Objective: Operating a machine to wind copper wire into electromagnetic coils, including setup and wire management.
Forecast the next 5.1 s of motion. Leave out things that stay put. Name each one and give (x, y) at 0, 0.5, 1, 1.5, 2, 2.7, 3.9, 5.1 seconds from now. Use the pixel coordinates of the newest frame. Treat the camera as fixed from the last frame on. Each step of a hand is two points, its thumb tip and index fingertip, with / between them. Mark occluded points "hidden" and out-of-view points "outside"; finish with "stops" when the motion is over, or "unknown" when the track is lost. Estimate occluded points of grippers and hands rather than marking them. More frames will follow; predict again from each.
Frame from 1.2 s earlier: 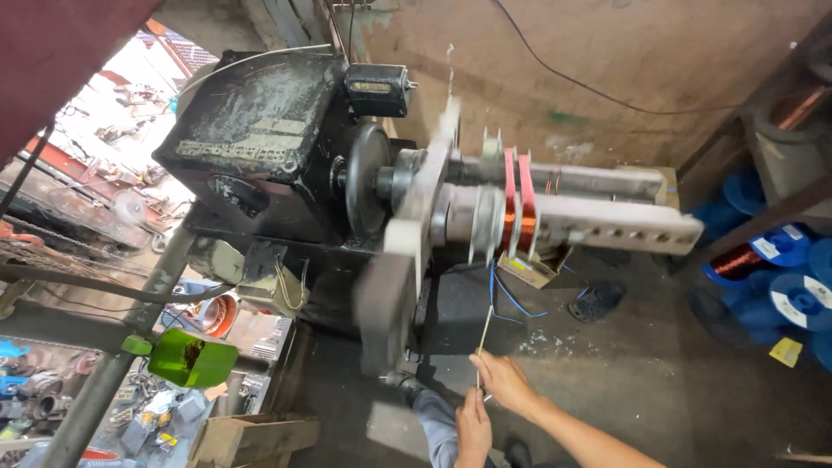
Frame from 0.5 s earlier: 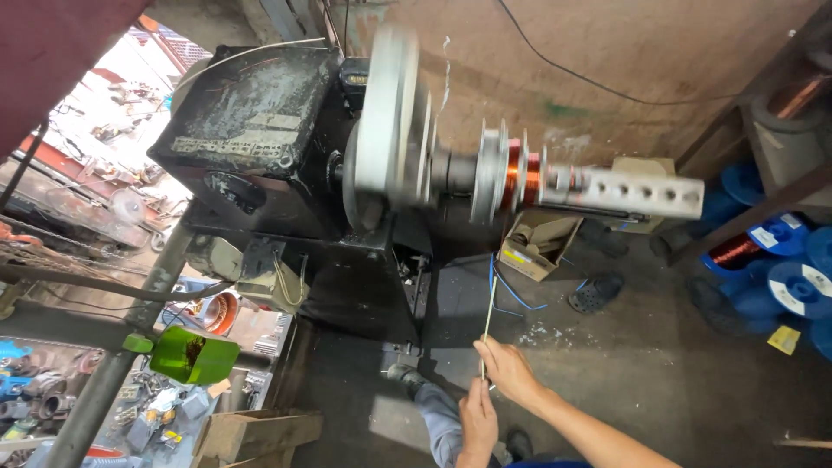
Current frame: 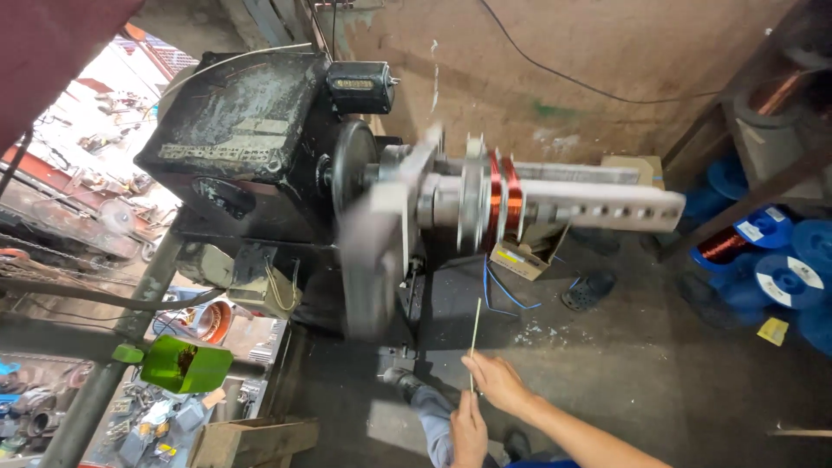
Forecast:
thin white sleeve with copper wire: (472, 352) (471, 351) (470, 336) (469, 328) (470, 328) (473, 325) (477, 319) (469, 340)
left hand: (474, 395)/(478, 396) (472, 389)/(476, 393) (471, 374)/(476, 376) (471, 366)/(478, 369) (471, 368)/(477, 374) (474, 366)/(481, 372) (476, 365)/(485, 369) (467, 383)/(472, 393)
right hand: (466, 360)/(476, 371) (465, 355)/(474, 366) (464, 338)/(473, 352) (464, 328)/(471, 342) (463, 330)/(475, 343) (465, 327)/(475, 344) (470, 320)/(476, 345) (464, 347)/(469, 358)

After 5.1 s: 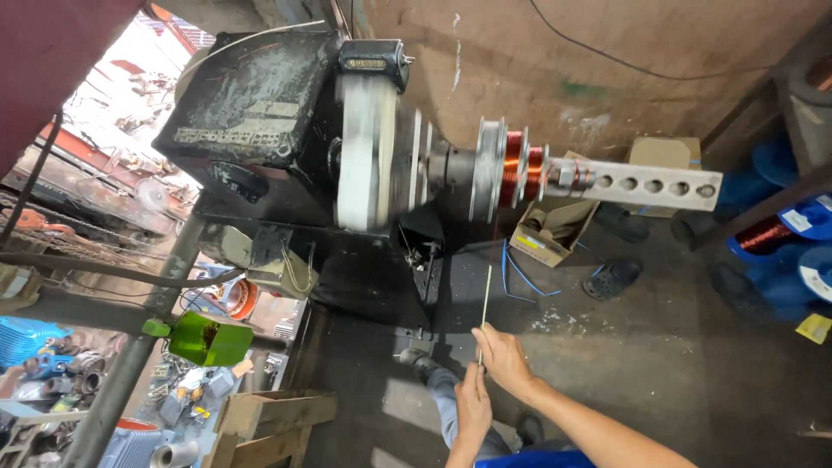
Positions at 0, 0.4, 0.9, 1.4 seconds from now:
thin white sleeve with copper wire: (482, 328) (493, 330) (481, 333) (477, 383)
left hand: (479, 369)/(484, 380) (445, 344)/(432, 323) (456, 308)/(425, 280) (484, 230)/(501, 227)
right hand: (476, 334)/(482, 346) (485, 328)/(489, 346) (476, 334)/(488, 349) (470, 385)/(484, 392)

